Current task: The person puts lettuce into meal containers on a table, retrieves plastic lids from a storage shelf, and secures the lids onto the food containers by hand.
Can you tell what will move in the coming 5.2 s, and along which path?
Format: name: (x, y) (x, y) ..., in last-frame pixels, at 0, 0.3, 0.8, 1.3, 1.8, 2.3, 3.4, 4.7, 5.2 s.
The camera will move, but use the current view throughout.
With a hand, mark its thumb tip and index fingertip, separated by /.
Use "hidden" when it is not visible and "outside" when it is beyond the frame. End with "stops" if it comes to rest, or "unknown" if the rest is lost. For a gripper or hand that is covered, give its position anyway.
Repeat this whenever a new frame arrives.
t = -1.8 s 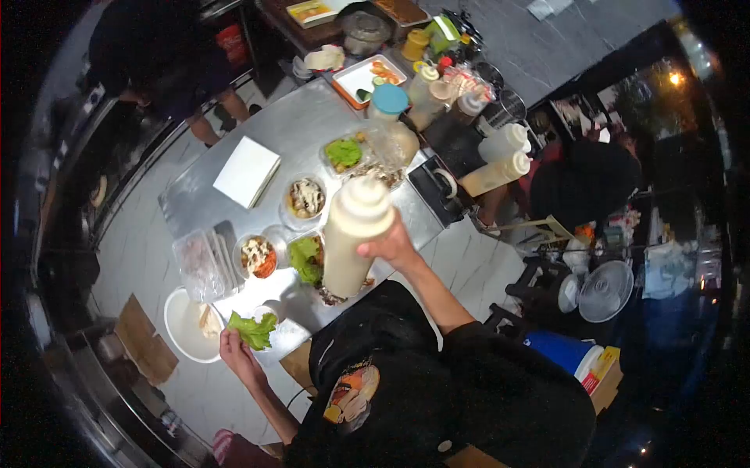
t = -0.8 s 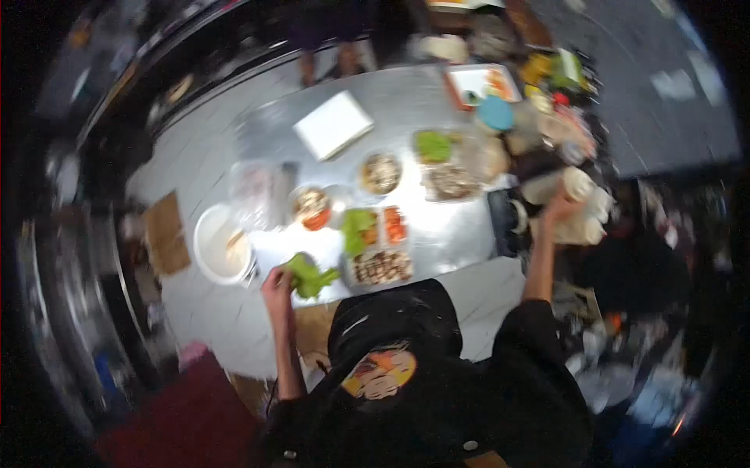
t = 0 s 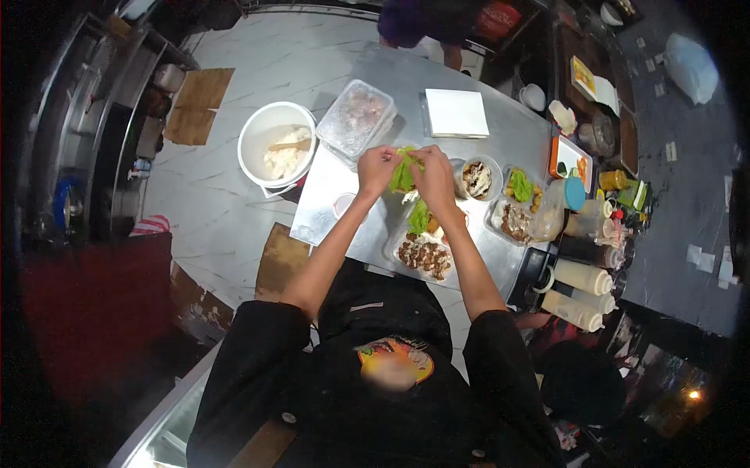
left hand: (400, 156)/(396, 155) (396, 159)/(396, 151) (390, 177)/(379, 162) (375, 205)/(370, 194) (348, 221)/(345, 205) (414, 234)/(415, 227) (516, 374)/(516, 372) (552, 463)/(554, 462) outside
right hand: (416, 167)/(413, 154) (406, 168)/(404, 154) (401, 170)/(399, 153) (410, 167)/(410, 150) (467, 311)/(476, 306) (408, 370)/(409, 364) (367, 383)/(364, 379) (457, 446)/(455, 443) (469, 459)/(467, 456)

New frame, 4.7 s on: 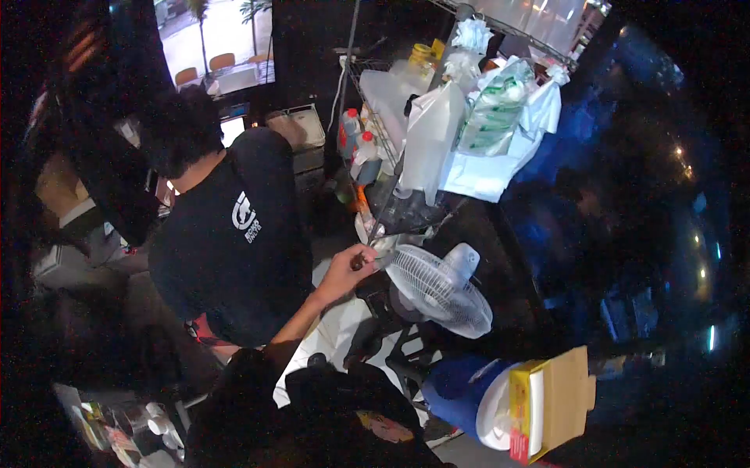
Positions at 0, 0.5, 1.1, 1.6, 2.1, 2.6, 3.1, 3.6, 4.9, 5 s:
round clear plastic lid: hidden hidden hidden hidden (417, 82) (352, 54) (473, 461) outside hidden hidden
round clear plastic lid: hidden hidden hidden hidden (417, 75) (365, 44) outside outside hidden hidden
round clear plastic lid: hidden hidden hidden hidden (417, 75) (365, 44) outside outside hidden hidden
left hand: (376, 268)/(373, 260) (416, 78)/(411, 67) (434, 85)/(427, 88) (428, 85)/(424, 82) (425, 66)/(432, 57) (331, 58)/(380, 23) outside/(484, 467) outside unknown
right hand: (425, 398)/(424, 395) (447, 352)/(445, 351) (440, 334)/(438, 336) (441, 332)/(438, 334) (440, 334)/(437, 336) (414, 387)/(411, 386) outside outside unknown

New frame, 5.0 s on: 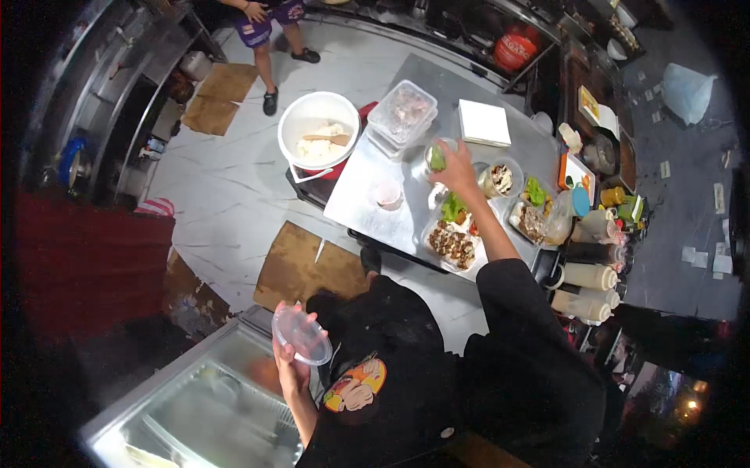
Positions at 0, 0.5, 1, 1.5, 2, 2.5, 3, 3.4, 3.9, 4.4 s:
round clear plastic lid: (302, 336) (280, 215) (247, 151) (243, 159) (247, 174) (329, 202) (440, 253) (454, 275) (509, 175) (502, 173)
round clear plastic lid: (302, 336) (280, 219) (248, 157) (244, 163) (248, 178) (326, 204) (433, 254) (435, 263) (392, 253) (386, 250)
left hand: (289, 346)/(284, 305) (266, 212)/(281, 198) (235, 145)/(263, 145) (229, 153)/(260, 148) (233, 170)/(265, 160) (328, 197)/(341, 184) (438, 244)/(429, 235) (449, 268)/(442, 241) (398, 245)/(387, 229) (393, 238)/(379, 230)
right hand: (433, 177)/(436, 138) (422, 151)/(430, 133) (424, 139)/(439, 126) (424, 136)/(448, 125) (423, 136)/(448, 128) (370, 174)/(401, 140) (441, 278)/(443, 231) (451, 308)/(456, 249) (499, 192)/(513, 156) (490, 163)/(498, 152)

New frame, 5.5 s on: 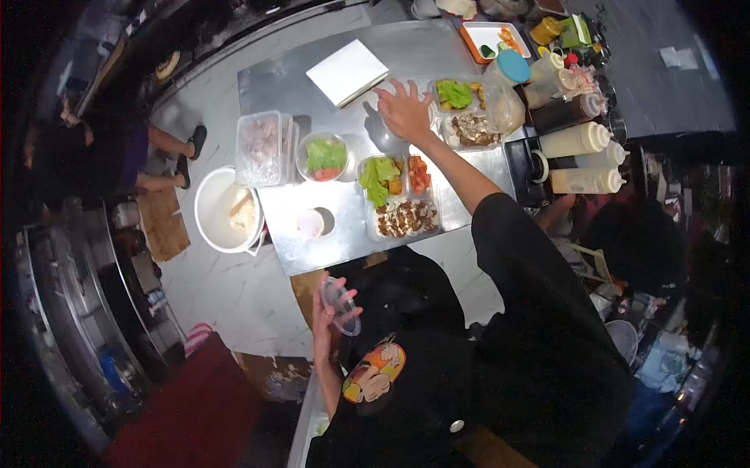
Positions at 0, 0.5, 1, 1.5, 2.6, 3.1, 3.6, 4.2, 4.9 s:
round clear plastic lid: (341, 305) (341, 292) (492, 295) hidden hidden hidden hidden hidden hidden
small black device: hidden hidden hidden hidden (678, 332) (678, 332) (679, 332) (686, 318) (685, 318)
left hand: (325, 296)/(320, 275) (338, 288)/(336, 256) (479, 289)/(475, 276) (630, 418)/(625, 414) (688, 327)/(686, 324) (678, 326)/(677, 324) (679, 334)/(684, 328) (684, 320)/(691, 315) (675, 320)/(679, 315)
right hand: (379, 107)/(378, 89) (366, 258)/(374, 218) (504, 313)/(508, 313) (591, 335)/(592, 337) (690, 317)/(689, 318) (691, 316)/(690, 322) (670, 357)/(666, 354) (652, 358)/(650, 357) (653, 351)/(651, 351)

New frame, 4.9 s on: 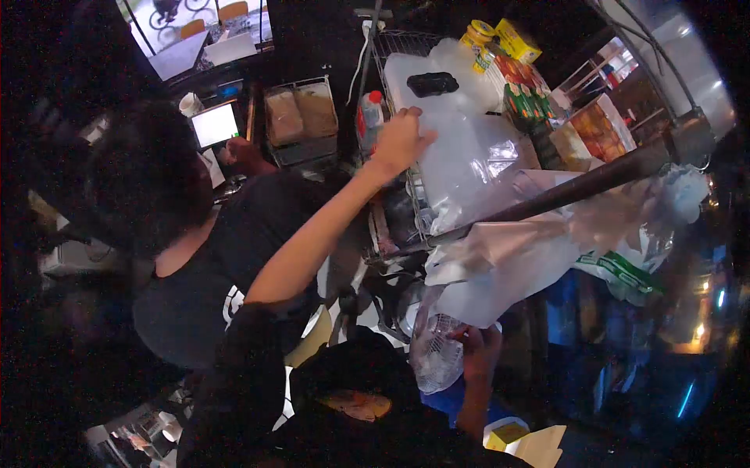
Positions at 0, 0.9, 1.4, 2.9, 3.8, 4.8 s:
square clear plastic lid: (463, 161) (466, 161) (285, 183) outside outside outside
square clear plastic lid: hidden (466, 160) (309, 164) outside outside outside
left hand: (430, 138)/(418, 113) (449, 127)/(439, 115) (252, 158)/(225, 136) outside outside outside
right hand: (467, 328)/(469, 318) (461, 328)/(458, 322) (422, 327)/(421, 314) outside outside outside

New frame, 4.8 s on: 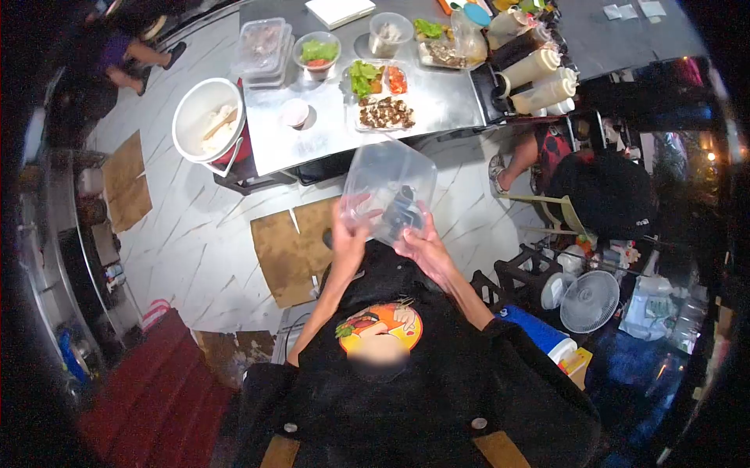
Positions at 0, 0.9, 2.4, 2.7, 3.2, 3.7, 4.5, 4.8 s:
square clear plastic lid: (388, 191) (435, 126) (417, 83) (402, 86) (404, 97) (404, 100) (427, 81) (426, 88)
square clear plastic lid: (388, 191) (432, 129) (402, 162) (409, 159) (407, 164) (385, 146) (411, 141) (406, 126)
clear compartment tray with meat, tomato and lettuce: (382, 96) (382, 96) (382, 96) (382, 96) (382, 96) (382, 96) (400, 88) (401, 87)
left hand: (363, 215)/(356, 197) (439, 157)/(434, 136) (381, 171)/(383, 170) (398, 168)/(396, 169) (404, 165)/(401, 167) (372, 157)/(371, 157) (407, 149)/(415, 142) (413, 132)/(416, 126)
right hand: (405, 232)/(418, 206) (445, 167)/(444, 120) (441, 99)/(423, 78) (443, 98)/(420, 80) (429, 122)/(406, 107) (432, 129)/(404, 115) (472, 97)/(454, 74) (467, 93)/(447, 71)

